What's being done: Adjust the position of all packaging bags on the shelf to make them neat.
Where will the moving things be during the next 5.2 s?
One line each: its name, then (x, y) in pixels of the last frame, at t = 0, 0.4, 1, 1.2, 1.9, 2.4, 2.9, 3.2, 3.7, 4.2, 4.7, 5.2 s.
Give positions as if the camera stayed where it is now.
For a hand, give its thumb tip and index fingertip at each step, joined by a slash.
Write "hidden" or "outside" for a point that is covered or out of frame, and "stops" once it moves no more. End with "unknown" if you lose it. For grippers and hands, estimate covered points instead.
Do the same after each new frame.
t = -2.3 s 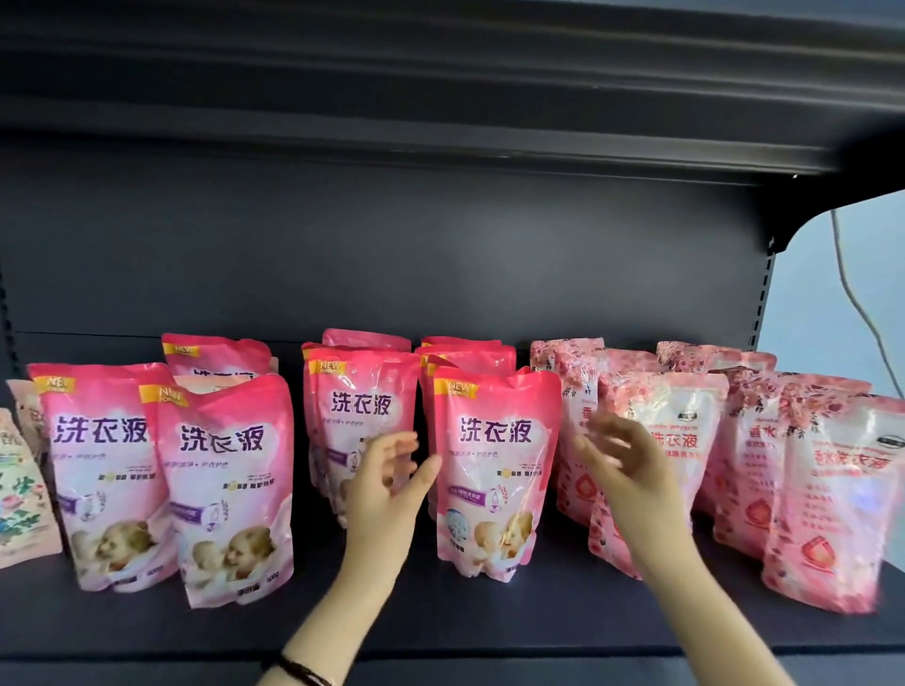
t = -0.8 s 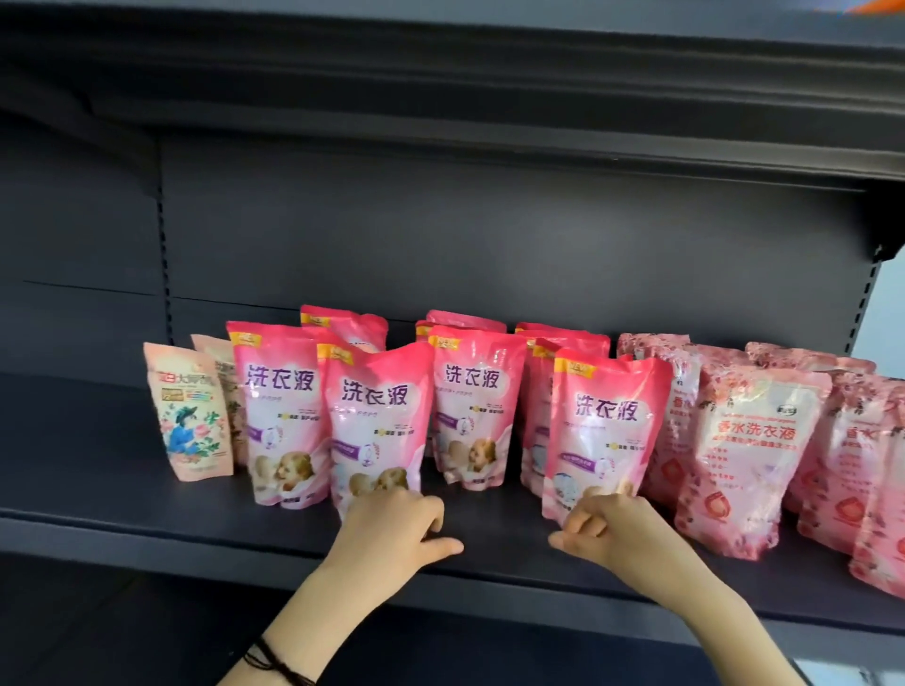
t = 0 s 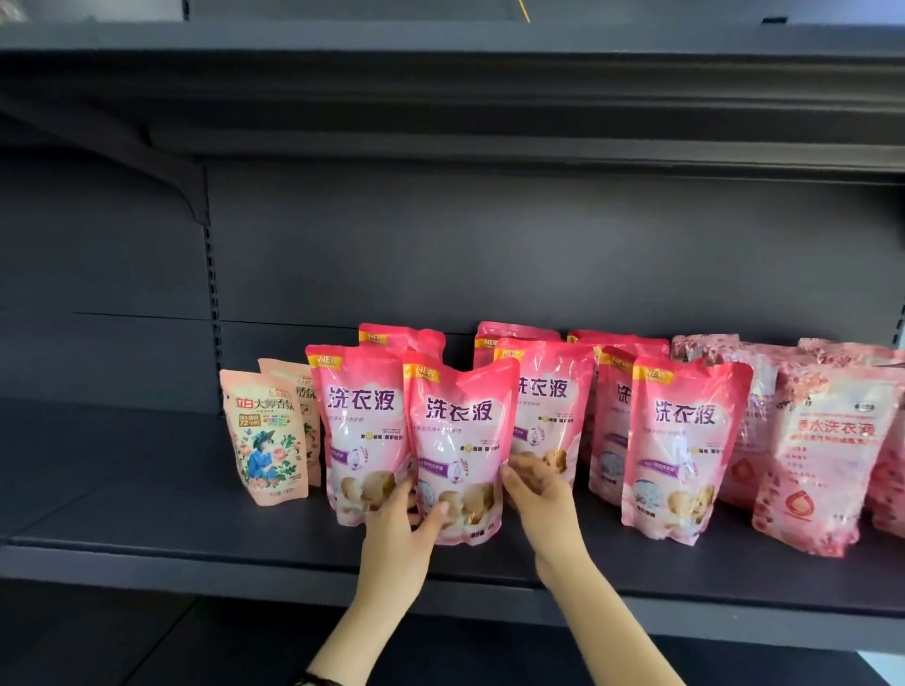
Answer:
bright pink detergent pouch: (460, 450) (533, 447) (550, 433) (539, 430) (530, 424) (509, 418) stops
bright pink detergent pouch: (362, 433) (362, 433) (362, 433) (362, 433) (362, 433) (362, 433) (371, 431) (369, 432) (426, 431) (562, 453) (548, 454) (551, 451)
left hand: (449, 499)/(433, 471) (524, 497)/(497, 473) (545, 475)/(512, 462) (530, 472)/(502, 459) (516, 491)/(495, 473) (472, 521)/(448, 503) (329, 485)/(325, 447) (335, 438)/(342, 429) (385, 435)/(388, 446) (521, 454)/(529, 471) (531, 483)/(518, 458) (410, 544)/(395, 519)
right hand: (503, 472)/(497, 466) (579, 472)/(567, 466) (568, 458)/(564, 449) (556, 454)/(552, 447) (561, 471)/(571, 447) (528, 512)/(544, 498) (387, 457)/(403, 450) (395, 444)/(389, 447) (453, 442)/(460, 468) (597, 459)/(585, 474) (563, 500)/(563, 486) (479, 551)/(505, 553)

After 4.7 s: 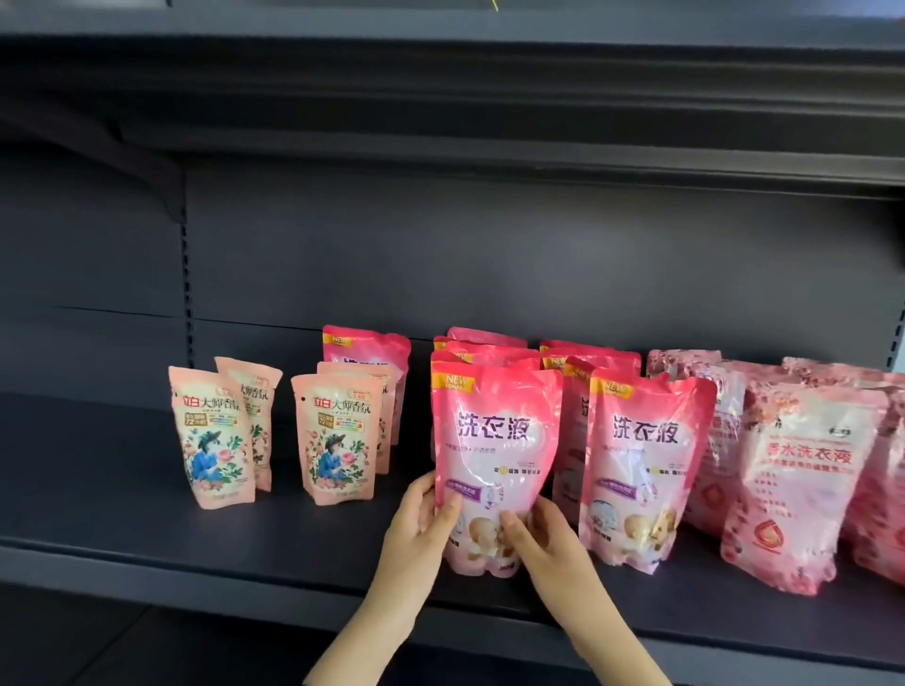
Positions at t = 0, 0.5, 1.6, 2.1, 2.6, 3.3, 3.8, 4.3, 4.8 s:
bright pink detergent pouch: (366, 351) (366, 351) (365, 355) (362, 330) (318, 248) (277, 458) (304, 459) (391, 473) (605, 511)
left hand: (466, 498)/(458, 470) (331, 557)/(324, 529) (334, 326)/(336, 318) (330, 274)/(325, 280) (257, 138)/(258, 152) (230, 335)/(251, 367) (246, 486)/(258, 447) (337, 505)/(347, 462) (579, 544)/(567, 503)
right hand: (500, 518)/(507, 502) (402, 568)/(433, 571) (387, 345)/(401, 329) (399, 279)/(398, 287) (346, 153)/(336, 159) (338, 361)/(326, 368) (278, 495)/(303, 473) (367, 512)/(392, 502) (605, 551)/(611, 539)

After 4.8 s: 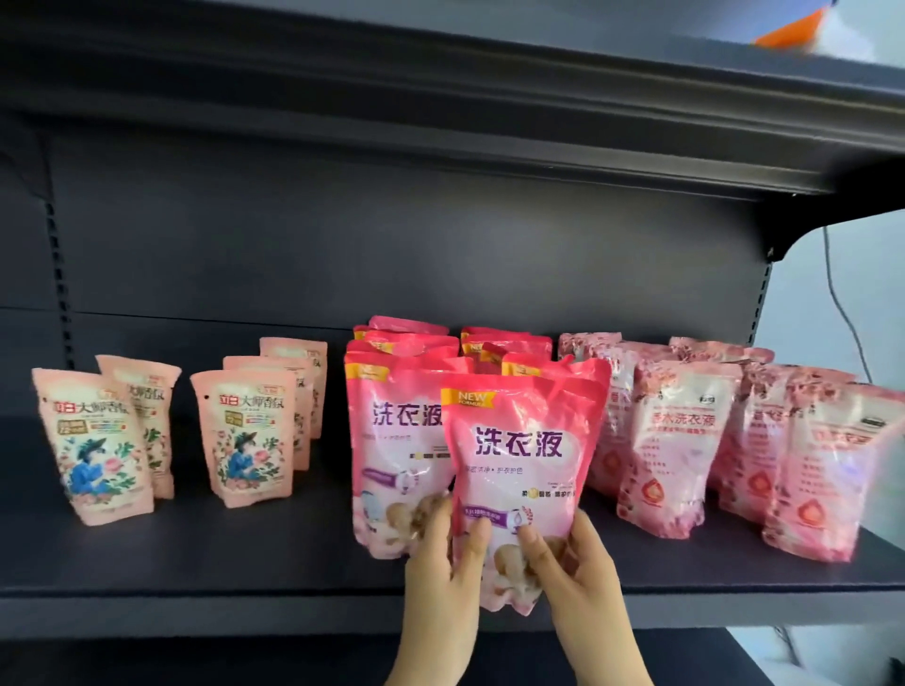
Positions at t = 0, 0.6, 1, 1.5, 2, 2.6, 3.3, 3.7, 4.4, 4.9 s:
bright pink detergent pouch: (516, 488) (565, 467) (548, 453) stops
small peach detergent pouch: (93, 444) (93, 444) (93, 444) (93, 444) (93, 444) (93, 444) (95, 447) (181, 453) (248, 451) (264, 428)
left hand: (490, 521)/(481, 484) (567, 555)/(515, 464) (541, 517)/(509, 444) (542, 547)/(503, 520) (373, 606)/(333, 579) (57, 560)/(44, 570) (50, 447)/(77, 445) (142, 454)/(157, 454) (220, 479)/(231, 449) (238, 453)/(253, 434)
right hand: (514, 525)/(521, 513) (559, 541)/(586, 477) (549, 516)/(560, 468) (579, 546)/(602, 535) (407, 611)/(436, 579) (112, 570)/(163, 541) (142, 448)/(126, 462) (232, 457)/(202, 461) (265, 492)/(269, 466) (285, 462)/(290, 440)

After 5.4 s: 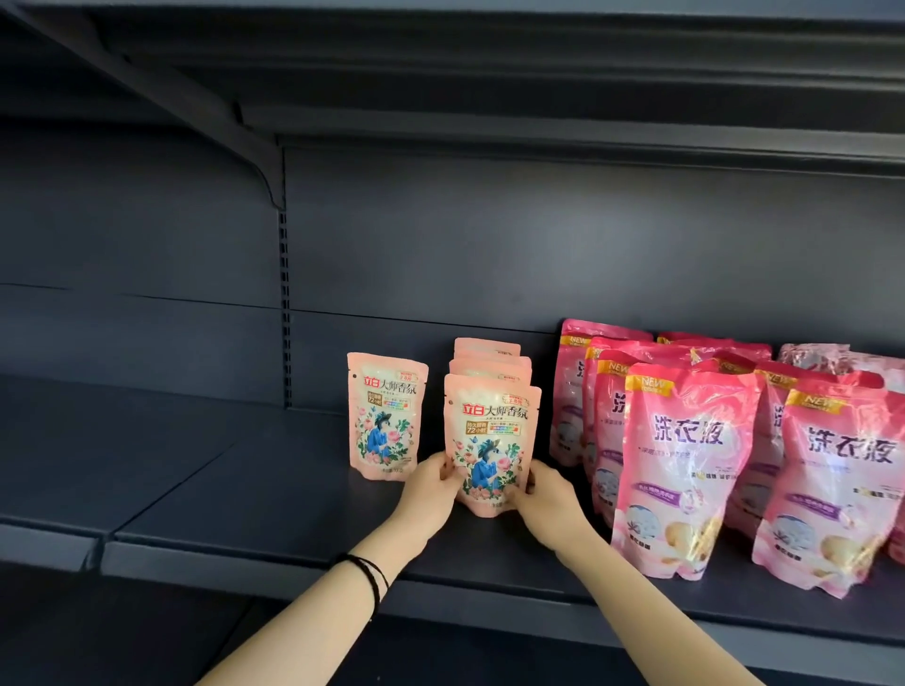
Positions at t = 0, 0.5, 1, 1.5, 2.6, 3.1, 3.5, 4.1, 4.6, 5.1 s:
small peach detergent pouch: (489, 446) (491, 387) stops
small peach detergent pouch: (385, 416) (385, 416) (377, 416) (370, 418) (487, 473) stops
left hand: (462, 467)/(466, 455) (351, 500)/(338, 477) (347, 413)/(357, 406) (341, 411)/(348, 414) (449, 500)/(452, 491) (448, 500)/(443, 490) (461, 546)/(424, 524) (629, 558)/(590, 557) (633, 484)/(630, 472) (620, 477)/(632, 493)
right hand: (510, 483)/(508, 465) (442, 503)/(473, 491) (408, 429)/(413, 423) (420, 426)/(408, 445) (530, 518)/(515, 517) (525, 517)/(524, 520) (516, 547)/(548, 528) (650, 542)/(675, 545) (737, 508)/(718, 487) (708, 512)/(706, 515)

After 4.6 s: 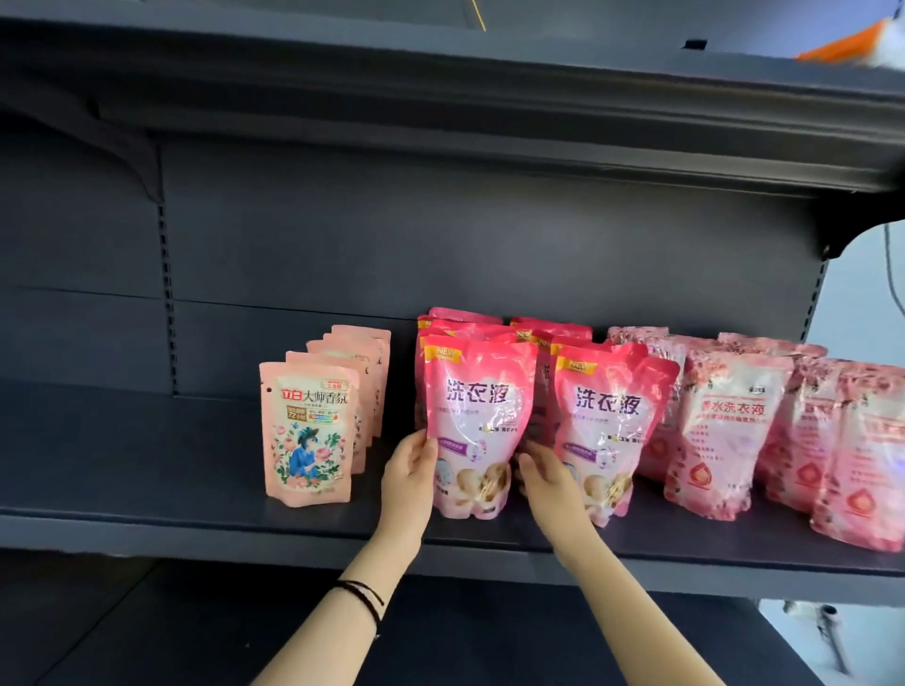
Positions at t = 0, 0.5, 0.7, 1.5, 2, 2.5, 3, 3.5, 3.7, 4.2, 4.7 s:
left hand: (436, 439)/(439, 431) (428, 434)/(437, 447) (420, 433)/(427, 446) (453, 447)/(452, 437) (453, 452)/(449, 438) (484, 522)/(439, 513) (567, 431)/(555, 417) (579, 412)/(578, 412) (575, 412)/(575, 418) (573, 417)/(584, 421) (565, 425)/(577, 424)
right hand: (520, 456)/(518, 441) (501, 461)/(499, 464) (508, 457)/(508, 468) (475, 476)/(488, 462) (474, 474)/(488, 457) (504, 500)/(528, 493) (658, 455)/(653, 458) (644, 445)/(632, 441) (640, 441)/(627, 441) (644, 452)/(630, 454) (647, 460)/(655, 482)

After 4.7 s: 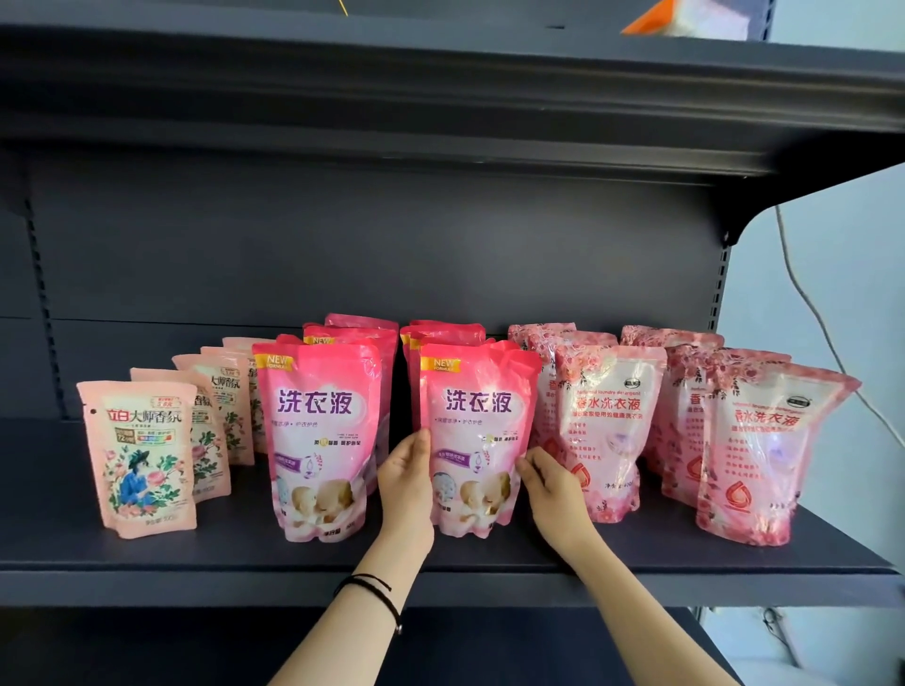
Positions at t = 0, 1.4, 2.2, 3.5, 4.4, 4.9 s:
bright pink detergent pouch: (475, 438) (464, 434) (470, 438) (459, 438) stops
left hand: (428, 430)/(441, 428) (420, 446)/(429, 450) (458, 447)/(450, 436) (440, 443)/(449, 443) (507, 510)/(471, 511) (565, 425)/(547, 414)
right hand: (524, 462)/(527, 485) (514, 497)/(521, 509) (482, 451)/(477, 441) (465, 447)/(470, 426) (530, 505)/(542, 496) (643, 436)/(651, 432)

